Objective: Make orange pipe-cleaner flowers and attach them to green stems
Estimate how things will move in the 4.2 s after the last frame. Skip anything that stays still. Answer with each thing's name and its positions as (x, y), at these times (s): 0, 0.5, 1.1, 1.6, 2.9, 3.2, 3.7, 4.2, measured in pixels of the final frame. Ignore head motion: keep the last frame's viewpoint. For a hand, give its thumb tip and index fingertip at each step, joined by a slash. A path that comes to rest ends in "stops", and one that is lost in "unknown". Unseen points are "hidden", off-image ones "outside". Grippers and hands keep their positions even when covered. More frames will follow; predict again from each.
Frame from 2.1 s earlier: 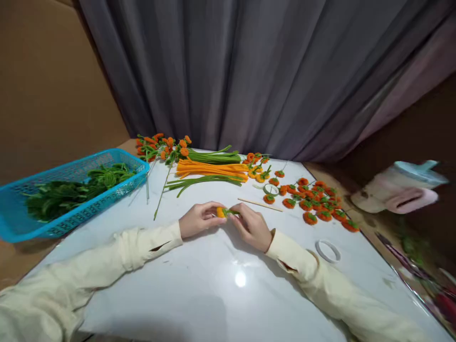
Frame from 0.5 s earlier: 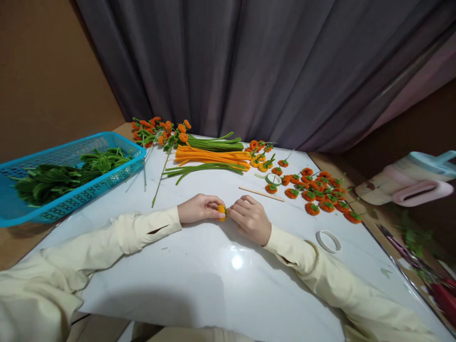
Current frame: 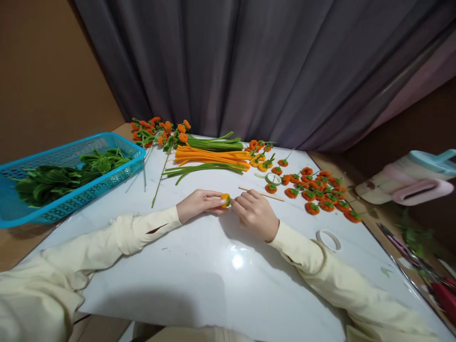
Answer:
orange pipe-cleaner flower with green stem: (226, 200) (225, 200) (224, 201) (226, 203) (222, 208) stops
wooden skewer: (261, 194) (261, 194) (261, 194) (261, 194) (261, 194) (261, 194) (261, 193) (262, 209)
left hand: (227, 201)/(229, 198) (224, 207)/(228, 195) (224, 208)/(229, 198) (224, 211)/(230, 197) (220, 208)/(225, 205) (216, 211)/(223, 203) (215, 210)/(223, 204) (219, 207)/(223, 200)
right hand: (238, 206)/(233, 209) (235, 210)/(231, 213) (233, 209)/(232, 214) (236, 211)/(234, 218) (233, 215)/(231, 216) (246, 200)/(252, 197) (257, 193)/(250, 193) (248, 208)/(233, 202)

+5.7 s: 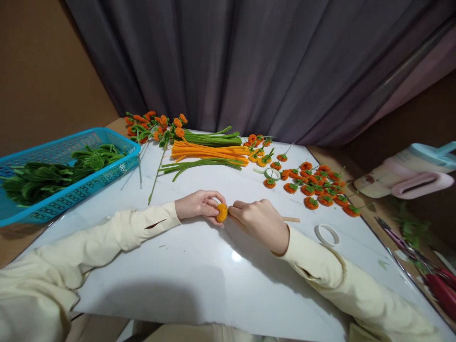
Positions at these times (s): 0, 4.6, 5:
orange pipe-cleaner flower with green stem: (222, 213) (216, 206) (213, 198)
wooden skewer: (264, 216) (359, 189) (255, 186)
left hand: (223, 213)/(225, 207) (211, 207)/(222, 201) (210, 200)/(219, 194)
right hand: (231, 214)/(236, 217) (297, 196)/(300, 189) (244, 188)/(238, 192)

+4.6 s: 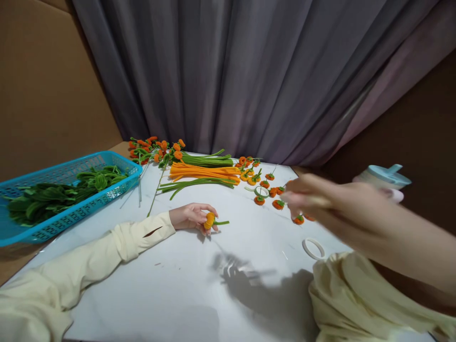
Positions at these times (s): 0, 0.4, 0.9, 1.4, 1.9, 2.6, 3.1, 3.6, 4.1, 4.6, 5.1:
orange pipe-cleaner flower with green stem: (210, 221) (208, 214) (209, 211) (207, 207) (208, 212) (208, 209) (208, 210) (208, 215) (209, 220) stops
wooden skewer: (310, 200) (243, 202) (236, 209) hidden hidden hidden hidden hidden hidden hidden hidden
left hand: (206, 221)/(216, 217) (204, 215)/(213, 210) (206, 213)/(211, 205) (205, 209)/(208, 201) (209, 214)/(208, 206) (208, 209)/(209, 204) (207, 211)/(211, 205) (209, 216)/(211, 210) (210, 224)/(211, 217) stops
right hand: (273, 208)/(277, 203) (235, 204)/(230, 208) (223, 211)/(222, 213) (215, 205)/(219, 206) (215, 207)/(217, 207) (218, 207)/(220, 207) (215, 211)/(219, 210) (217, 209)/(218, 210) (217, 211)/(218, 212) stops

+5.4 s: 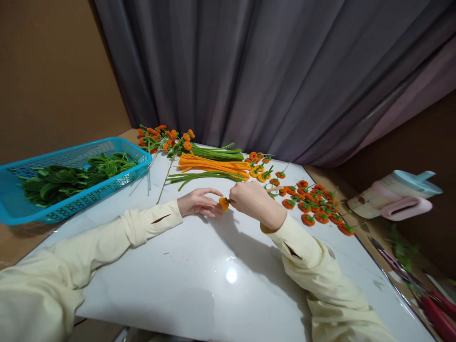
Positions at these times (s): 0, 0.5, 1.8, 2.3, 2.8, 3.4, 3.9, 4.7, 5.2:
wooden skewer: hidden (254, 190) (247, 204) stops
right hand: (234, 196)/(235, 199) (241, 193)/(239, 193) (222, 215)/(229, 219) (223, 210)/(226, 220) (225, 210)/(224, 215) (228, 212)/(224, 214) (228, 210)/(224, 212) (227, 209)/(224, 211) (225, 208)/(224, 207)

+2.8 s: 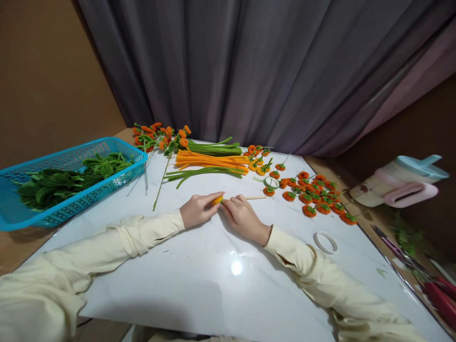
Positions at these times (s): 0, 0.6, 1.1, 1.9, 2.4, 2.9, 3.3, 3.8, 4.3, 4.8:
left hand: (218, 204)/(225, 193) (217, 202)/(224, 195) (219, 206)/(225, 192) (223, 202)/(224, 194) (221, 202)/(225, 192) (220, 206)/(228, 198) (220, 207)/(229, 202) (221, 203)/(224, 197) stops

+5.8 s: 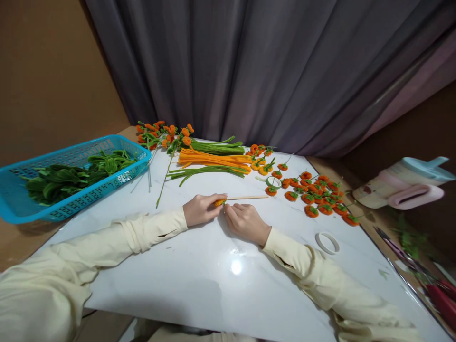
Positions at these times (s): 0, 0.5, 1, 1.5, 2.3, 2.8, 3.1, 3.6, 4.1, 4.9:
left hand: (220, 207)/(229, 198) (221, 208)/(229, 196) (222, 209)/(233, 200) (221, 208)/(231, 195) (221, 208)/(231, 200) (220, 209)/(233, 199) (223, 204)/(227, 195) (219, 195)/(226, 192) (220, 192)/(227, 193) (227, 204)/(227, 200)
right hand: (228, 212)/(227, 215) (227, 209)/(228, 213) (228, 209)/(227, 213) (227, 208)/(223, 210) (226, 207)/(225, 213) (227, 208)/(226, 215) (227, 206)/(227, 212) (228, 203)/(225, 194) (227, 204)/(223, 193) (227, 209)/(222, 207)

